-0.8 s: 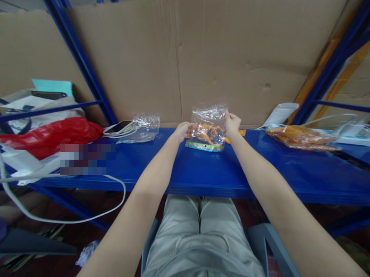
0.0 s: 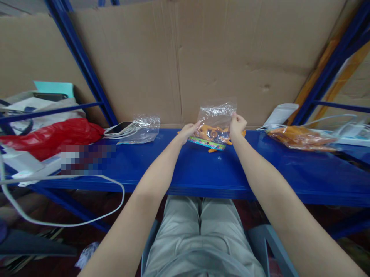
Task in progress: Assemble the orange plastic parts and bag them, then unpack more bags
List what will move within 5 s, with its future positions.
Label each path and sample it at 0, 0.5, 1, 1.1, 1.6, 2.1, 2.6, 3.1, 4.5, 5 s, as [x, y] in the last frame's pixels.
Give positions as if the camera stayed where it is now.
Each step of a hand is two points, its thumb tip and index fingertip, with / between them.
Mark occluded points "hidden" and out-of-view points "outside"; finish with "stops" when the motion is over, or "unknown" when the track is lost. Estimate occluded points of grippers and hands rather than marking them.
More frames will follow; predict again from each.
clear plastic bag with colorful header: [214, 126] [214, 123] [210, 127] [207, 123] [200, 120] [202, 122] [200, 121] [204, 116] [203, 116] [204, 126]
left hand: [201, 122]/[199, 130] [200, 122]/[200, 127] [195, 124]/[194, 127] [191, 123]/[191, 125] [184, 122]/[183, 124] [176, 119]/[178, 124] [184, 119]/[185, 123] [190, 118]/[187, 125] [185, 116]/[186, 123] unknown
right hand: [234, 108]/[229, 117] [234, 107]/[230, 118] [228, 107]/[224, 117] [224, 107]/[220, 117] [209, 113]/[213, 122] [213, 114]/[215, 121] [212, 115]/[213, 122] [217, 111]/[216, 119] [215, 111]/[216, 118] [218, 116]/[216, 120]

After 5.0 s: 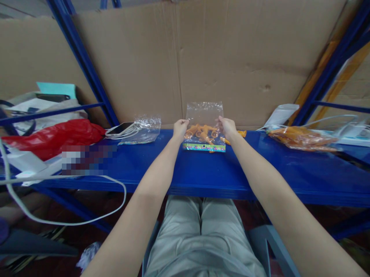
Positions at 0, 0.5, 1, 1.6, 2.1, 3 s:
clear plastic bag with colorful header: [205, 126] [203, 132] [204, 131] [212, 124] [224, 120] [216, 120]
right hand: [218, 116]/[216, 120] [218, 117]/[216, 120] [220, 117]/[218, 119] [231, 115]/[228, 113] [241, 121]/[240, 117] [234, 120]/[230, 116]

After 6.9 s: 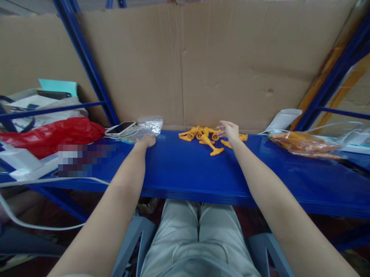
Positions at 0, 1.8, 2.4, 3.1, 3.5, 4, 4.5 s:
clear plastic bag with colorful header: [305, 142] [307, 144] [295, 128] [217, 119] [202, 142] [204, 151] [205, 152]
batch of orange plastic parts: [303, 142] [310, 144] [289, 125] [218, 118] [203, 139] [205, 147] [206, 148]
right hand: [222, 123]/[218, 121] [281, 138]/[292, 134] [293, 125]/[297, 122] [227, 124]/[224, 112] [213, 138]/[204, 132] [221, 142]/[211, 132] [221, 137]/[217, 138]

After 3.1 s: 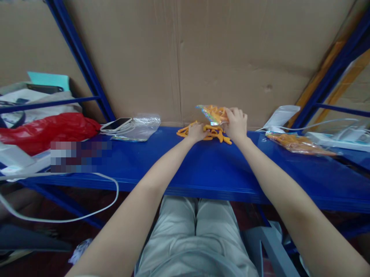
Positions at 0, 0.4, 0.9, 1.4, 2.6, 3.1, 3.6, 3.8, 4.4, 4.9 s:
clear plastic bag with colorful header: [214, 115] [199, 138] [202, 148] [202, 148] [211, 152] [213, 153] [212, 153] [212, 154] [221, 140] [206, 123]
pile of orange plastic parts: [209, 133] [206, 132] [199, 128] stops
batch of orange plastic parts: [216, 114] [200, 136] [202, 144] [203, 144] [214, 150] [214, 151] [213, 150] [212, 150] [222, 137] [205, 123]
left hand: [209, 130]/[206, 126] [181, 118]/[188, 125] [194, 137]/[194, 136] [192, 137]/[193, 133] [214, 146]/[216, 147] [215, 148]/[218, 146] [202, 139]/[200, 141] [207, 145]/[200, 148] [214, 143]/[216, 128] [203, 122]/[202, 115]
right hand: [225, 121]/[222, 108] [211, 134]/[201, 128] [218, 139]/[208, 128] [219, 133]/[215, 135] [223, 128]/[224, 131] [226, 133]/[227, 131] [227, 132]/[226, 132] [226, 134]/[224, 133] [236, 126]/[234, 123] [219, 123]/[213, 123]

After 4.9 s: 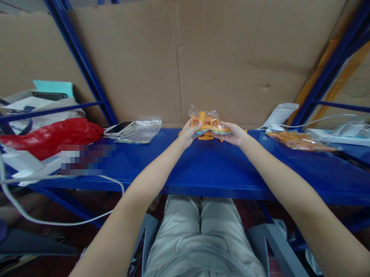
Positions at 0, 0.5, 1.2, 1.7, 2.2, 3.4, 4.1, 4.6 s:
clear plastic bag with colorful header: [208, 124] [206, 128] [208, 117] [207, 113] [209, 110] [213, 113] [215, 107] [214, 109]
batch of orange plastic parts: [207, 123] [206, 127] [208, 120] [207, 118] [210, 117] [212, 119] [215, 115] [210, 113]
left hand: [204, 122]/[202, 116] [203, 127]/[197, 115] [202, 104]/[198, 95] [200, 99]/[197, 92] unknown
right hand: [219, 123]/[214, 124] [220, 127]/[219, 124] [219, 102]/[219, 100] [220, 94]/[217, 93] [222, 91]/[218, 92] [222, 102]/[224, 101] [226, 90]/[227, 93] [225, 94]/[224, 99]

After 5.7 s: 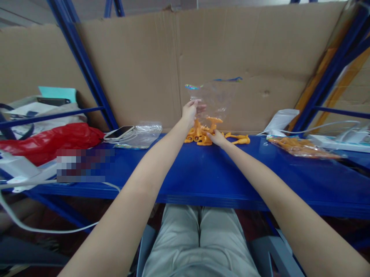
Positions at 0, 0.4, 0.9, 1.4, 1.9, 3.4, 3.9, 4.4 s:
clear plastic bag with colorful header: [213, 99] [209, 97] [199, 95] [198, 133] [201, 140] [206, 129] [203, 142] [203, 147]
batch of orange plastic parts: [207, 126] [203, 127] [202, 132] stops
left hand: [199, 97]/[201, 97] [197, 90]/[201, 89] [186, 88]/[189, 87] [184, 119]/[189, 125] [193, 131]/[191, 120] [189, 126]/[189, 130] [189, 125]/[188, 131] [185, 123]/[188, 132]
right hand: [205, 133]/[207, 131] [206, 131]/[209, 131] [210, 134]/[212, 128] [213, 134]/[212, 135] [211, 128]/[212, 132] [225, 117]/[222, 125] [215, 126]/[215, 129] [219, 128]/[219, 128]

